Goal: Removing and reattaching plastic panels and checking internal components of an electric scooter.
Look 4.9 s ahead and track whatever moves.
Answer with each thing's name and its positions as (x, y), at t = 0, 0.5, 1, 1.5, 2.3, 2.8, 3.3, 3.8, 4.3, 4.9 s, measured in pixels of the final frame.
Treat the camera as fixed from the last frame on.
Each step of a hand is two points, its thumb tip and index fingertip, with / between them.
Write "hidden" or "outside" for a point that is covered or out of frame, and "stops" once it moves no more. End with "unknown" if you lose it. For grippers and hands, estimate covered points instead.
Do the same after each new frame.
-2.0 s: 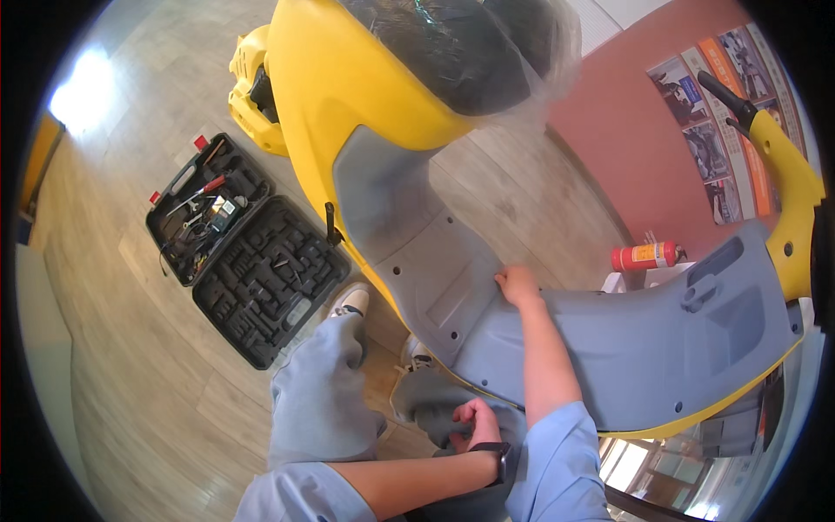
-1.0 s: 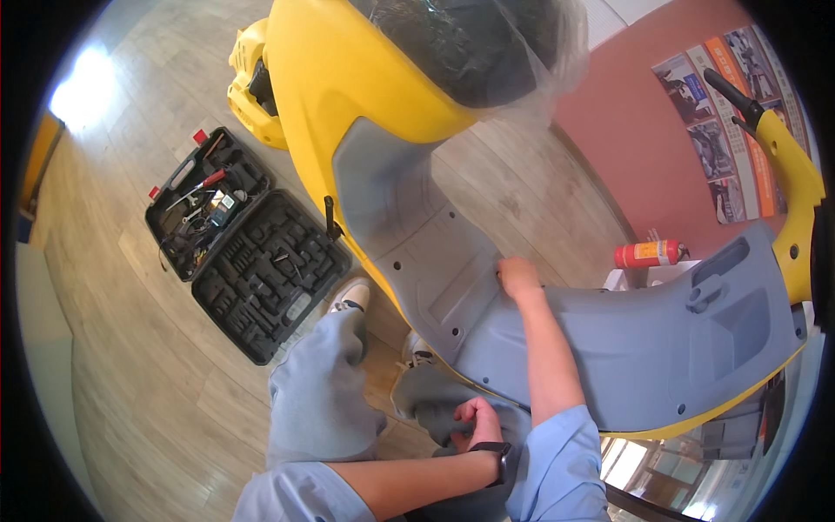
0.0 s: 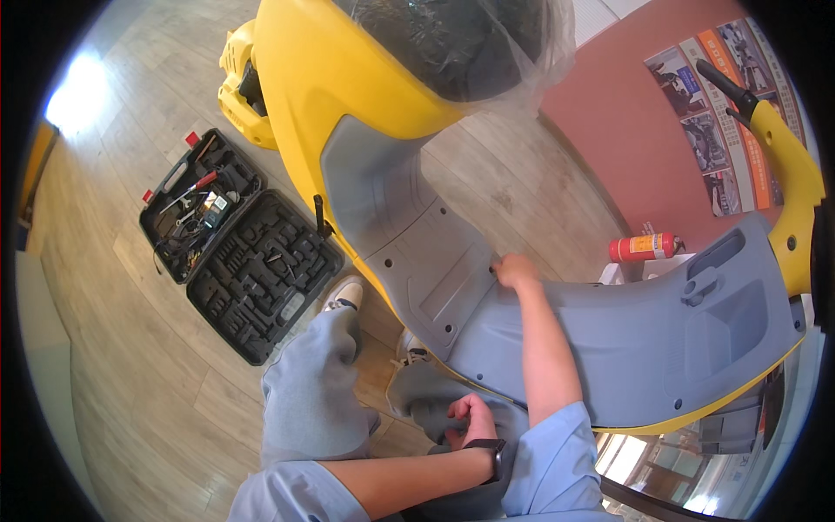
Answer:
small metal hex key: (494, 266) (495, 262) (493, 256) (480, 258) (507, 242) (495, 267) (493, 266) (495, 260) hidden hidden
right hand: (496, 262)/(505, 266) (491, 266)/(501, 267) (490, 264)/(497, 267) (493, 269)/(500, 265) (505, 243)/(508, 239) (500, 263)/(501, 261) (500, 264)/(501, 263) (501, 263)/(505, 265) (494, 269)/(498, 267) (491, 263)/(501, 266)

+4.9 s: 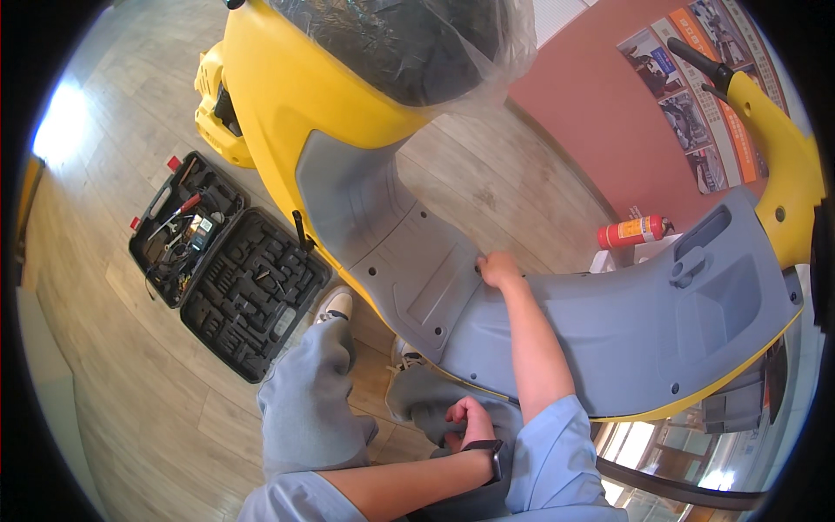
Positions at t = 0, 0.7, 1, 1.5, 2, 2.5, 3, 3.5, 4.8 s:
small metal hex key: hidden hidden hidden hidden (486, 253) (434, 215) (432, 209) (429, 210) hidden
left hand: (442, 429)/(448, 418) (442, 430)/(448, 418) (441, 431)/(446, 419) (442, 429)/(447, 418) (443, 430)/(447, 418) (428, 425)/(432, 414) (429, 427)/(429, 411) unknown
right hand: (477, 261)/(488, 264) (480, 261)/(485, 262) (480, 265)/(484, 262) (478, 267)/(483, 262) (487, 260)/(484, 253) (439, 214)/(442, 208) (435, 210)/(438, 207) (430, 209)/(436, 212) (426, 206)/(428, 203)

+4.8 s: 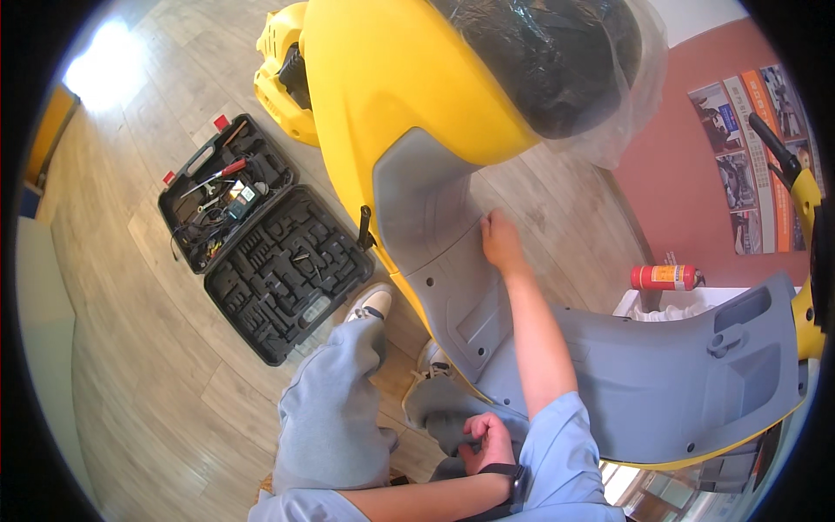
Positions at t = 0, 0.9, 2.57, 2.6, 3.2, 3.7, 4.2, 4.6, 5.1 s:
small metal hex key: hidden (492, 218) hidden hidden hidden hidden (537, 236) (519, 254) (523, 252)
left hand: (457, 445)/(463, 431) (459, 446)/(465, 432) (460, 446)/(465, 432) (459, 446)/(465, 432) (459, 446)/(465, 432) (458, 446)/(464, 432) (459, 443)/(464, 431) (452, 441)/(460, 428) (477, 423)/(470, 414)
right hand: (488, 219)/(491, 217) (492, 220)/(496, 221) (488, 225)/(493, 215) (489, 226)/(493, 217) (487, 222)/(493, 218) (488, 228)/(492, 221) (524, 235)/(534, 238) (506, 254)/(518, 258) (510, 251)/(520, 255)

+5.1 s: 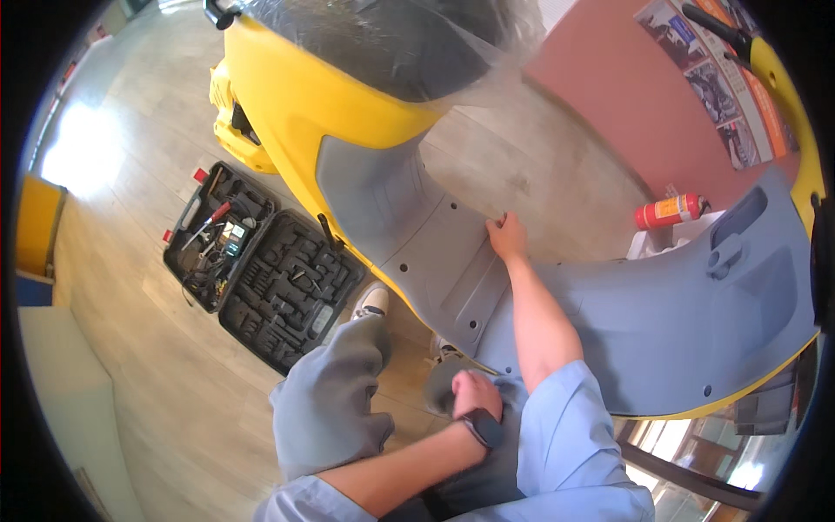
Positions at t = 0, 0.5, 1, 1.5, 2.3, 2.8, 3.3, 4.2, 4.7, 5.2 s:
grey plastic footboard panel: (453, 271) (448, 270) (447, 268) (448, 264) (483, 262) (476, 310) outside (587, 485) (548, 437) (542, 399)
small metal hex key: (502, 219) (500, 217) (499, 216) (511, 207) (531, 192) (586, 201) (645, 484) outside (519, 466) (512, 428)
left hand: (484, 397)/(478, 390) (447, 312)/(422, 316) (432, 304)/(427, 310) (439, 301)/(413, 310) (466, 311)/(434, 318) (360, 345)/(346, 312) outside/(246, 508) (308, 401)/(285, 425) (190, 359)/(194, 378) (146, 362)/(150, 363)
right hand: (489, 222)/(501, 223) (492, 221)/(500, 220) (495, 219)/(499, 219) (497, 209)/(502, 209) (526, 195)/(532, 199) (560, 205)/(568, 205) (609, 511)/(623, 491) outside (529, 457)/(525, 453) (519, 417)/(515, 415)

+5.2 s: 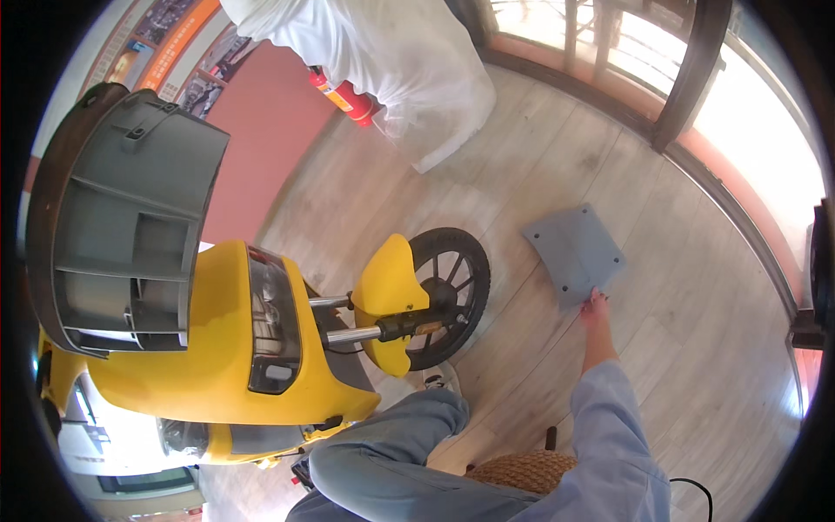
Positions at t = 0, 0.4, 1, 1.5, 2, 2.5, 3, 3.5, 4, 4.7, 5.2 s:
grey plastic footboard panel: (577, 253) (600, 252) (582, 253) stops
small metal hex key: (604, 298) hidden hidden hidden (445, 291) (437, 298) (435, 299) (440, 295) (433, 300) (435, 297) (411, 320)
left hand: outside outside (298, 493)/(300, 493) (450, 418)/(440, 405) (500, 417)/(498, 408) (489, 426)/(490, 418) (492, 424)/(493, 417) (497, 425)/(500, 416) (498, 424)/(500, 416) (499, 424)/(499, 417) (399, 374)/(396, 367)
right hand: (591, 288)/(591, 288) (613, 291)/(606, 286) (493, 290)/(495, 292) (477, 292)/(485, 289) (454, 305)/(455, 299) (444, 302)/(447, 306) (444, 306)/(451, 305) (439, 297)/(447, 300) (438, 303)/(448, 300) (433, 300)/(444, 295) (415, 332)/(421, 320)

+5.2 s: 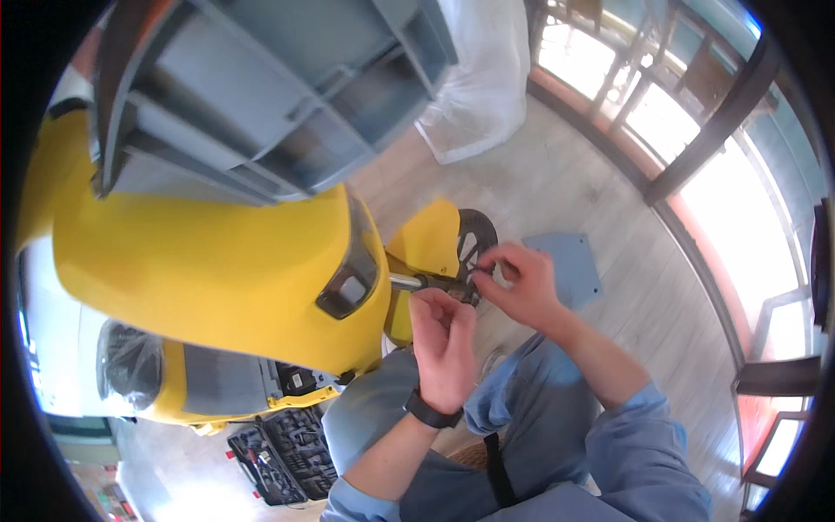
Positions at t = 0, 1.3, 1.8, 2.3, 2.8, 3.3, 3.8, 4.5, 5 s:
small metal hex key: (475, 269) hidden hidden hidden (424, 303) stops
left hand: (472, 312)/(466, 306) (333, 496)/(334, 493) (346, 480)/(350, 479) (413, 464)/(409, 456) (459, 420)/(450, 407) (466, 419)/(457, 403) stops
right hand: (476, 280)/(485, 270) (569, 302)/(574, 320) (517, 291)/(512, 298) (447, 316)/(442, 312) (433, 303)/(425, 315) (433, 302)/(429, 310) (434, 301)/(429, 308) (436, 299)/(429, 311) (433, 304)/(433, 305)

